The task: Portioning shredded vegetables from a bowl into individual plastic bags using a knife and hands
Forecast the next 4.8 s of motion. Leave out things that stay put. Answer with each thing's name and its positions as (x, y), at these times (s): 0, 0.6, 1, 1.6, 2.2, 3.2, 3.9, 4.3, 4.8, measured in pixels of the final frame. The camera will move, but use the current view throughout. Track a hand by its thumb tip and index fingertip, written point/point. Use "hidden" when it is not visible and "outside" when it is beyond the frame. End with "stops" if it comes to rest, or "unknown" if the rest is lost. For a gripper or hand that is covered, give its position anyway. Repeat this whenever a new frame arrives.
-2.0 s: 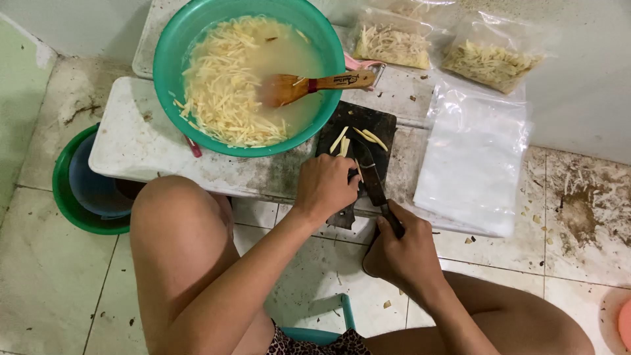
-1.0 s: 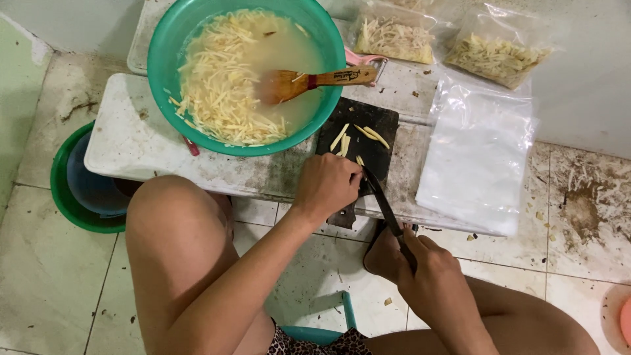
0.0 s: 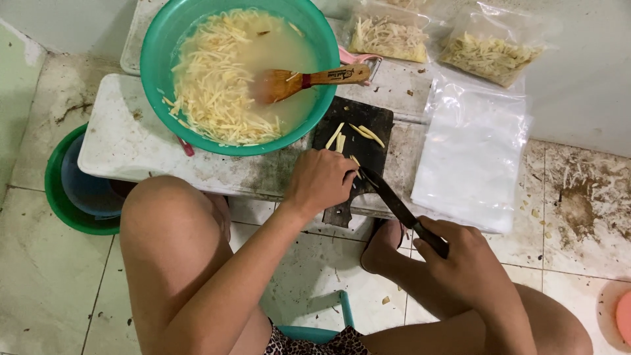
black-handled kitchen knife: (401, 211) (418, 194) (422, 177) (418, 178) (376, 226) (370, 228) stops
pale yellow vegetable strip: (360, 131) (360, 131) hidden hidden (343, 178) stops
left hand: (355, 172)/(356, 173) (348, 160)/(357, 148) (348, 144)/(355, 155) (345, 182)/(349, 191) (344, 184)/(332, 201) (340, 186)/(340, 185) (341, 180)/(341, 175) stops
right hand: (420, 242)/(416, 244) (428, 223)/(427, 220) (431, 206)/(427, 197) (428, 206)/(425, 209) (380, 257)/(390, 230) (373, 261)/(385, 233) (372, 259)/(383, 230) stops

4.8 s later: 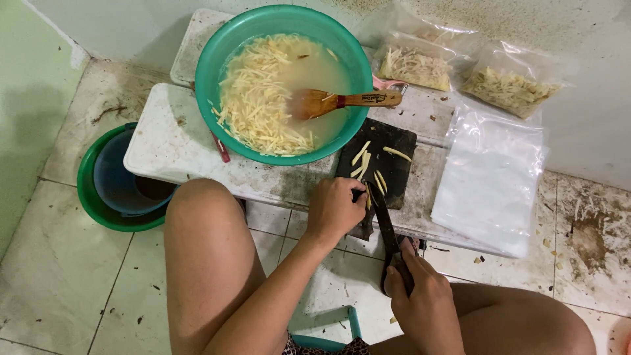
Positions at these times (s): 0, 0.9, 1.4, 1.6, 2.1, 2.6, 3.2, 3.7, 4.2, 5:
right hand: (392, 271)/(404, 241) (393, 269)/(405, 240) (391, 267)/(404, 239) (389, 269)/(402, 241) (389, 270)/(397, 244) (388, 269)/(396, 245) (387, 269)/(388, 265) (389, 269)/(388, 265) (386, 270)/(385, 266) (388, 271)/(390, 254)

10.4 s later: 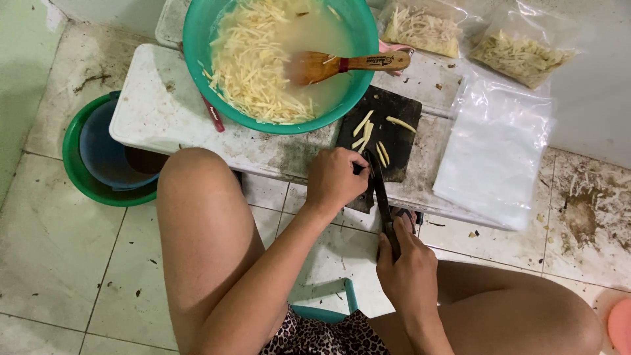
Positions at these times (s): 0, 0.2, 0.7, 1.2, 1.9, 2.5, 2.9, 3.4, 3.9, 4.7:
black-handled kitchen knife: (383, 205) (384, 205) (398, 204) (399, 207) (395, 209) (402, 206) (433, 194) (437, 204) (391, 219) (387, 215)
curved pale yellow vegetable strip: (401, 123) (401, 123) (401, 123) (401, 123) (401, 123) (401, 123) (410, 129) (385, 161) (364, 168) (364, 171)
left hand: (369, 170)/(366, 166) (368, 170)/(367, 167) (363, 170)/(363, 167) (371, 170)/(364, 168) (366, 171)/(364, 171) (375, 166)/(373, 167) (384, 124)/(392, 134) (376, 170)/(374, 175) (361, 176)/(355, 184) (365, 180)/(357, 172)
right hand: (383, 235)/(393, 217) (384, 236)/(392, 217) (399, 236)/(410, 216) (401, 239)/(412, 218) (399, 240)/(407, 219) (406, 238)/(415, 217) (434, 223)/(428, 215) (435, 234)/(432, 222) (397, 252)/(406, 228) (392, 251)/(395, 242)

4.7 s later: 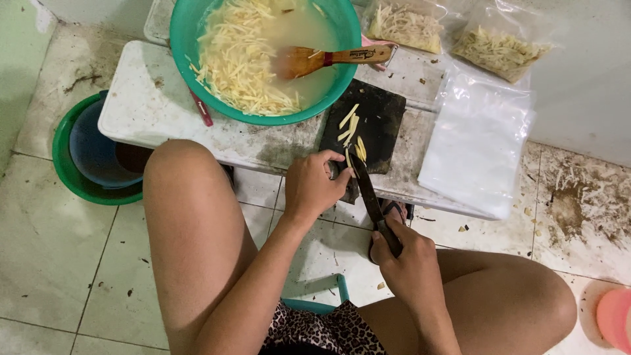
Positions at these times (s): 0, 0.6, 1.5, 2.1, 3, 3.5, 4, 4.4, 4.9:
right hand: (377, 237)/(380, 229) (376, 235)/(376, 232) (374, 234)/(385, 212) (375, 233)/(386, 209) (373, 230)/(378, 213) (370, 229)/(370, 211) (369, 226)/(382, 207) (370, 227)/(382, 209) (370, 226)/(381, 213)

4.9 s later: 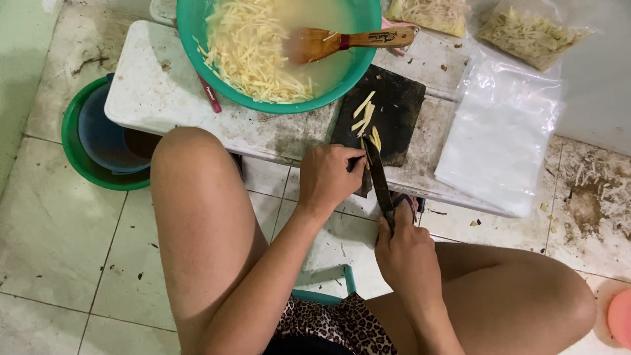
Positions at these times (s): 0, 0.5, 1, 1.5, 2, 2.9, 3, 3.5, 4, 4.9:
black-handled kitchen knife: (382, 190) (380, 190) (378, 188) (382, 193) (389, 205) (406, 189) (407, 188) (407, 191) (403, 193) (424, 187)
left hand: (364, 159)/(364, 153) (366, 160)/(362, 152) (365, 158)/(363, 155) (361, 158)/(361, 155) (366, 161)/(362, 147) (371, 162)/(368, 159) (372, 162)/(371, 158) (375, 153)/(378, 145) (372, 131)/(368, 132) (372, 149)/(374, 144)
right hand: (382, 222)/(393, 208) (382, 223)/(390, 216) (382, 219)/(388, 227) (381, 214)/(389, 224) (393, 236)/(406, 202) (409, 217)/(417, 198) (413, 222)/(422, 197) (413, 224)/(423, 196) (418, 230)/(421, 203) (433, 222)/(442, 197)

